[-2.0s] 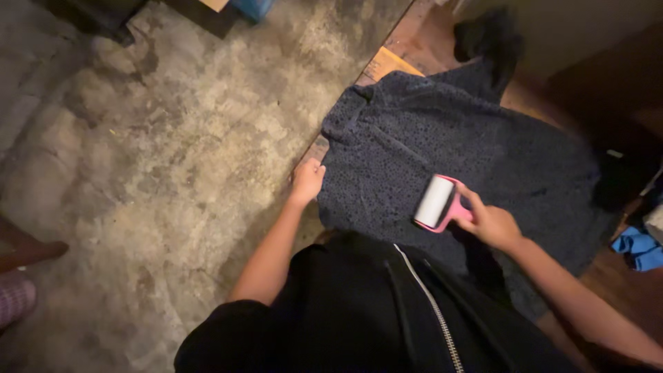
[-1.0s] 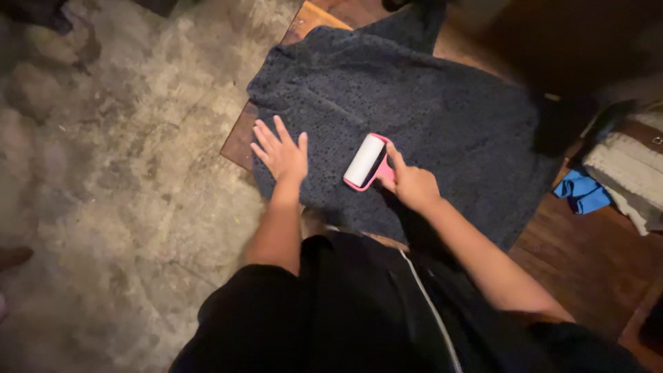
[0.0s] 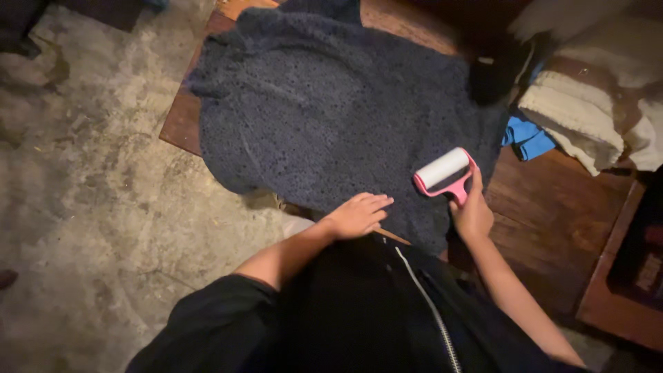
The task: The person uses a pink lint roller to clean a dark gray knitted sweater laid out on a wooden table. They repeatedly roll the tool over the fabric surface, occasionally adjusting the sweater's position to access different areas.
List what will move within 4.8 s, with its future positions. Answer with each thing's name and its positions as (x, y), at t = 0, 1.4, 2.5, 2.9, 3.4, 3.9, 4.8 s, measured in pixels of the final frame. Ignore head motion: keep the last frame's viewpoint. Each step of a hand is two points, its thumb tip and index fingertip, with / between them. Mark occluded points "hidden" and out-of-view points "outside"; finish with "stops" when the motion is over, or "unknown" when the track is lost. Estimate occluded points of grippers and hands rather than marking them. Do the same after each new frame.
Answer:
pink lint roller: (445, 175) (482, 178) (305, 114) (286, 106) (296, 103) (275, 84) (252, 48)
dark gray knitted sweater: (347, 122) (331, 114) (335, 121) (314, 121) (319, 118) (310, 117) (325, 123)
left hand: (379, 226)/(385, 213) (423, 239)/(417, 231) (244, 120)/(243, 93) (204, 69)/(189, 64) (196, 48)/(188, 52) (194, 56)/(185, 27) (201, 56)/(186, 24)
right hand: (449, 200)/(483, 165) (500, 197)/(504, 183) (322, 127)/(318, 108) (302, 121)/(301, 101) (303, 120)/(311, 101) (281, 101)/(290, 85) (261, 66)/(269, 49)

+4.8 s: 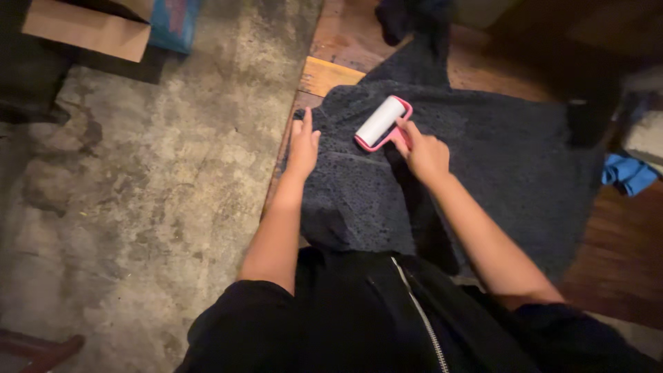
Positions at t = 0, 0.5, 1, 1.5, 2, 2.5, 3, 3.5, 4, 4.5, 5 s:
pink lint roller: (384, 124) (470, 171) (536, 178) (511, 176) (462, 166) (535, 170) (641, 201) (480, 145) (550, 152) (588, 136) (552, 122)
left hand: (318, 133)/(307, 107) (355, 150)/(336, 127) (367, 168)/(347, 145) (368, 168)/(354, 144) (367, 166)/(355, 144) (372, 163)/(361, 141) stops
right hand: (397, 141)/(402, 123) (490, 187)/(486, 166) (552, 189)/(544, 170) (541, 181)/(525, 167) (486, 171)/(477, 158) (563, 179)/(553, 164) outside (499, 152)/(492, 139) (570, 164)/(569, 148) (605, 143)/(604, 127) (574, 129)/(571, 113)

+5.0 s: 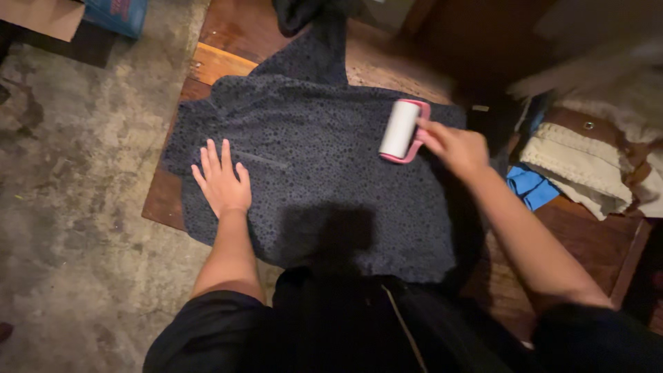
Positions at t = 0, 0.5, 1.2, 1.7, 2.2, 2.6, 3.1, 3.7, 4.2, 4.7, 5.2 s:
pink lint roller: (405, 132) (473, 212) (394, 229) (255, 226) (233, 214) (305, 239) (182, 224) (266, 225) (351, 256) (284, 225) (325, 239)
dark gray knitted sweater: (331, 178) (331, 178) (331, 178) (339, 167) (322, 171) (316, 174) (311, 175) (316, 176) (314, 167) (314, 185) (314, 185)
left hand: (239, 166)/(224, 141) (245, 172)/(227, 151) (193, 255)/(158, 259) (214, 245)/(207, 241) (189, 249)/(190, 251) (183, 237)/(182, 244) (179, 230)/(177, 233) (182, 224)/(182, 226) (186, 222)/(180, 215) (221, 243)/(219, 225) (234, 236)/(237, 215)
right hand: (422, 140)/(422, 124) (492, 226)/(494, 208) (411, 238)/(407, 220) (271, 234)/(266, 217) (246, 224)/(246, 206) (315, 251)/(318, 232) (193, 231)/(197, 213) (276, 238)/(281, 221) (359, 269)/(368, 252) (294, 233)/(296, 217) (338, 248)/(338, 231)

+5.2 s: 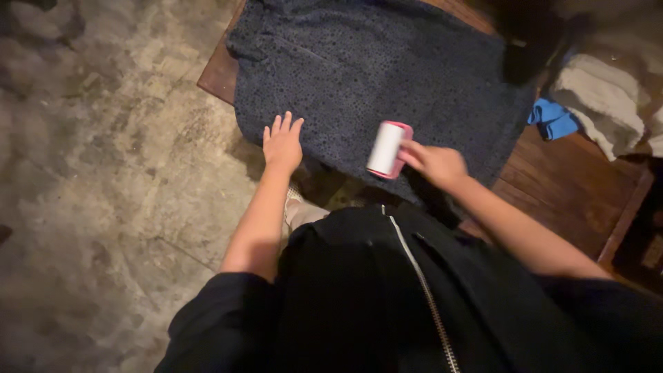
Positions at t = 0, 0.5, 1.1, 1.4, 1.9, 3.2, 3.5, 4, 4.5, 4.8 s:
pink lint roller: (391, 150) (486, 195) (420, 162) (435, 166) (444, 170) (398, 116) (511, 184) (497, 168) (476, 148) (479, 127)
left hand: (294, 137)/(300, 117) (306, 135)/(304, 118) (311, 141)/(296, 119) (318, 144)/(301, 118) (312, 142)/(296, 116) (311, 140)/(294, 113) (389, 117)/(370, 92) (454, 124)/(455, 100) (448, 106)/(467, 83) (451, 101)/(471, 78)
right hand: (404, 160)/(404, 147) (496, 204)/(498, 188) (433, 172)/(434, 154) (449, 181)/(453, 161) (456, 186)/(462, 165) (411, 127)/(413, 111) (527, 196)/(532, 179) (500, 188)/(513, 175) (466, 160)/(482, 153) (468, 143)/(482, 139)

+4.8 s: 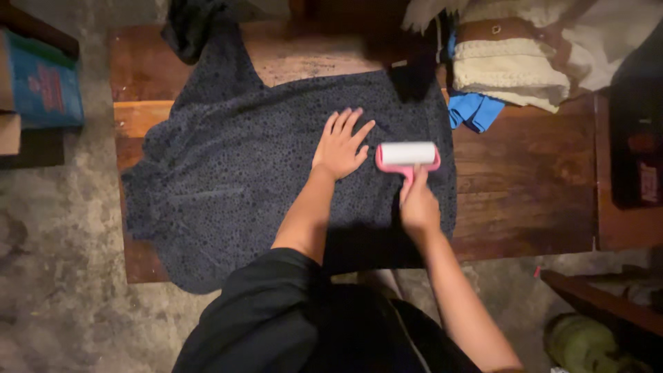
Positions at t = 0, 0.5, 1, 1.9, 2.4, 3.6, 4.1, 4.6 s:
pink lint roller: (408, 159) (408, 153) (407, 143) (419, 247) (489, 247) (368, 144) (361, 110) (359, 100)
left hand: (367, 150)/(372, 121) (370, 136)/(366, 98) (363, 115)/(358, 85) (359, 127)/(354, 94) (429, 246)/(429, 235) (317, 169)/(315, 140) (299, 144)/(278, 121) (296, 142)/(277, 118)
right hand: (407, 181)/(418, 166) (406, 175)/(418, 158) (402, 161)/(417, 141) (423, 276)/(428, 258) (488, 277)/(501, 265) (365, 164)/(379, 149) (359, 135)/(374, 121) (357, 117)/(371, 107)

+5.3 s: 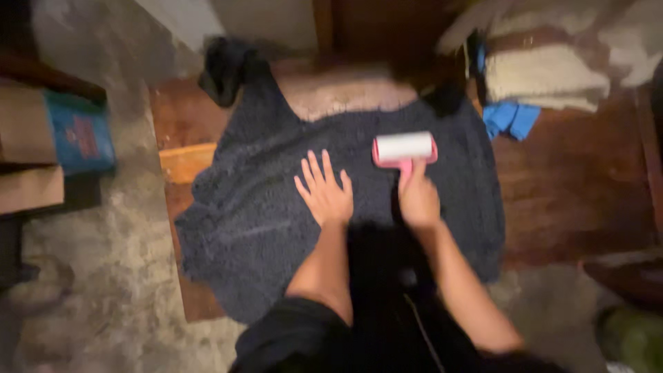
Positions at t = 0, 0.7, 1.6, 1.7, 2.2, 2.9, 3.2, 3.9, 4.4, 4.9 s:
pink lint roller: (405, 152) (405, 178) (412, 230) (416, 208) (436, 227) (476, 240) (401, 259) (315, 285) (343, 266) (335, 264)
dark gray knitted sweater: (340, 205) (340, 205) (340, 205) (340, 205) (340, 205) (340, 205) (340, 205) (370, 188) (361, 204) (362, 193)
left hand: (343, 173)/(323, 151) (341, 177)/(322, 155) (348, 190)/(328, 166) (355, 196)/(344, 170) (381, 248)/(378, 224) (420, 312)/(419, 303) (322, 322)/(315, 318) (282, 285)/(279, 288) (261, 293)/(263, 298) (266, 288)/(268, 287)
right hand: (403, 170)/(417, 156) (407, 202)/(416, 190) (412, 252)/(425, 236) (415, 232)/(429, 215) (431, 246)/(442, 237) (507, 256)/(499, 229) (423, 259)/(411, 242) (333, 285)/(325, 269) (363, 272)/(355, 253) (352, 270)/(344, 251)

